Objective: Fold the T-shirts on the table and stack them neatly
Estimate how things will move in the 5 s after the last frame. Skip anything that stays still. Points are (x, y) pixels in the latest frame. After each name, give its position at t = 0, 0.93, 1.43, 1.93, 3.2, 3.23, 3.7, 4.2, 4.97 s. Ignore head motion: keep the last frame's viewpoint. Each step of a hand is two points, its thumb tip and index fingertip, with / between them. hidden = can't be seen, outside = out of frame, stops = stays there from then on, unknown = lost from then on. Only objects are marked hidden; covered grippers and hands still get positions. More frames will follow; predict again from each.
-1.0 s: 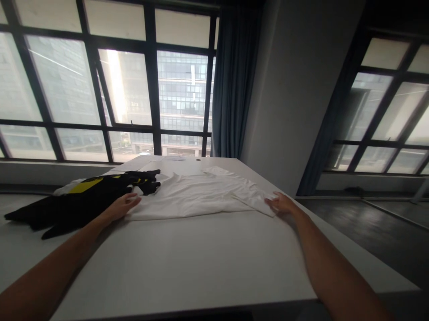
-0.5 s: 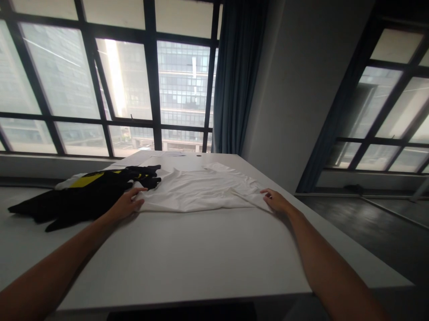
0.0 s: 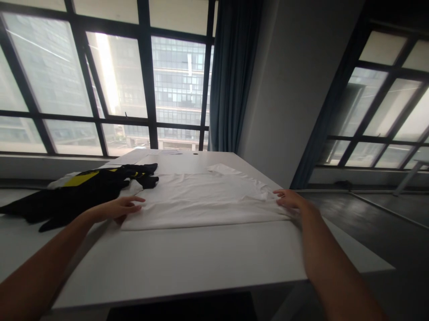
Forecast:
white T-shirt: (204, 200) (200, 198) (194, 200) (199, 197) (192, 198) (191, 198) (190, 199) (197, 200) (207, 205)
left hand: (140, 212)/(144, 203) (145, 203)/(140, 203) (142, 201)/(141, 195) (144, 202)/(145, 195) (142, 201)/(142, 201) (142, 201)/(142, 201) (140, 199)/(140, 200) (152, 203)/(155, 199) (150, 220)/(153, 208)
right hand: (283, 202)/(275, 194) (259, 190)/(258, 190) (240, 191)/(238, 181) (265, 200)/(270, 197) (236, 185)/(235, 180) (234, 185)/(233, 180) (224, 181)/(222, 178) (247, 186)/(248, 184) (262, 201)/(266, 197)

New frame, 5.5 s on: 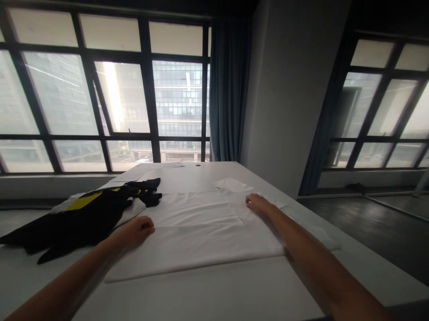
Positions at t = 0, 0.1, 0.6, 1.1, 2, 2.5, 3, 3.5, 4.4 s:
white T-shirt: (200, 229) (200, 228) (198, 232) (201, 232) (206, 230) (205, 232) (208, 232) (208, 232) (204, 231)
left hand: (155, 228)/(151, 231) (154, 228)/(150, 231) (165, 208)/(166, 208) (157, 196)/(160, 195) (148, 200)/(149, 200) (139, 216)/(143, 216) (137, 218)/(142, 218) (146, 225)/(149, 224) (156, 230)/(160, 219)

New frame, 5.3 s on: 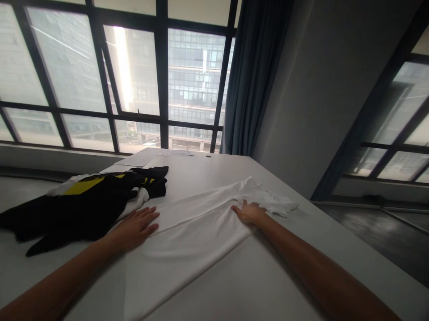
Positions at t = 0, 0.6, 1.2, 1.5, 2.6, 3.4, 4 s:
white T-shirt: (198, 231) (191, 225) (210, 234) (214, 236) (218, 218) (212, 215) (214, 219)
left hand: (157, 226)/(160, 217) (153, 228)/(151, 230) (184, 260)/(184, 258) (163, 260)/(178, 258) (189, 213)/(187, 210) (187, 230)/(189, 214) (182, 273)/(193, 240)
right hand: (231, 204)/(243, 201) (209, 185)/(213, 178) (230, 217)/(228, 211) (259, 242)/(242, 225) (252, 213)/(249, 213) (239, 225)/(237, 211) (249, 231)/(240, 221)

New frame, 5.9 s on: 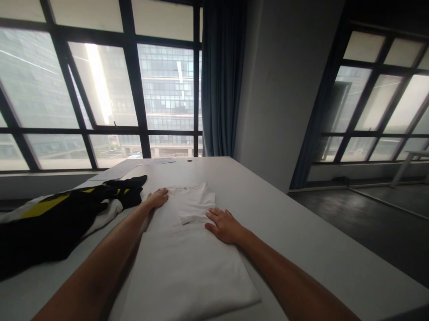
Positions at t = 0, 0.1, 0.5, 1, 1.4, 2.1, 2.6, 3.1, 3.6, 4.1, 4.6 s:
white T-shirt: (188, 245) (188, 245) (188, 245) (189, 244) (188, 252) (187, 254) (182, 246) (182, 225) (181, 226) (182, 227) (185, 224)
right hand: (205, 224)/(205, 214) (205, 224)/(205, 214) (205, 224)/(205, 213) (205, 224)/(205, 213) (210, 220)/(207, 212) (235, 245)/(216, 229) (220, 232)/(220, 233) (214, 204)/(216, 202) (214, 216)/(212, 207) (191, 230)/(193, 217) (196, 226)/(199, 214)

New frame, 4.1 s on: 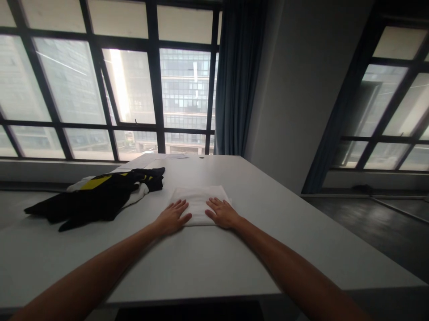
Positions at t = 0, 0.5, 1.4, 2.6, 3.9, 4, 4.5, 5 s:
white T-shirt: (199, 205) (202, 203) (205, 200) (207, 200) (311, 214) stops
black T-shirt with yellow and white print: (99, 194) (99, 194) (99, 194) (99, 194) (107, 194) (128, 197) (185, 207) (186, 199)
left hand: (191, 214)/(189, 203) (180, 209)/(178, 201) (181, 210)/(180, 203) (181, 210)/(178, 201) (134, 185)/(134, 182) (148, 184)/(150, 182) (174, 232)/(185, 204) (160, 185)/(157, 192)
right hand: (206, 210)/(207, 202) (209, 208)/(211, 200) (184, 196)/(187, 190) (192, 218)/(190, 203) (253, 192)/(257, 190) (246, 194)/(247, 191) (211, 198)/(208, 201) (208, 188)/(206, 190)

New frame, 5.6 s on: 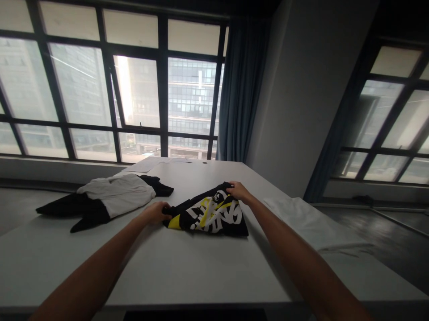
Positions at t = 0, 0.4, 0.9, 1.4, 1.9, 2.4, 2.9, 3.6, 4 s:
black T-shirt with yellow and white print: (209, 214) (196, 191) (188, 233) (202, 224) (191, 230) (205, 222) (204, 223) (206, 211) (198, 215)
left hand: (173, 215)/(173, 207) (151, 189)/(150, 184) (176, 203)/(174, 200) (177, 235)/(183, 216) (173, 213)/(164, 219) (179, 223)/(186, 205) (188, 199)/(183, 192) (184, 170)/(181, 170) (189, 200)/(186, 192)
right hand: (226, 191)/(223, 188) (228, 185)/(219, 183) (217, 216)/(215, 211) (245, 207)/(245, 199) (235, 212)/(239, 208) (245, 188)/(244, 184) (237, 216)/(240, 203) (252, 187)/(248, 185) (234, 205)/(236, 197)

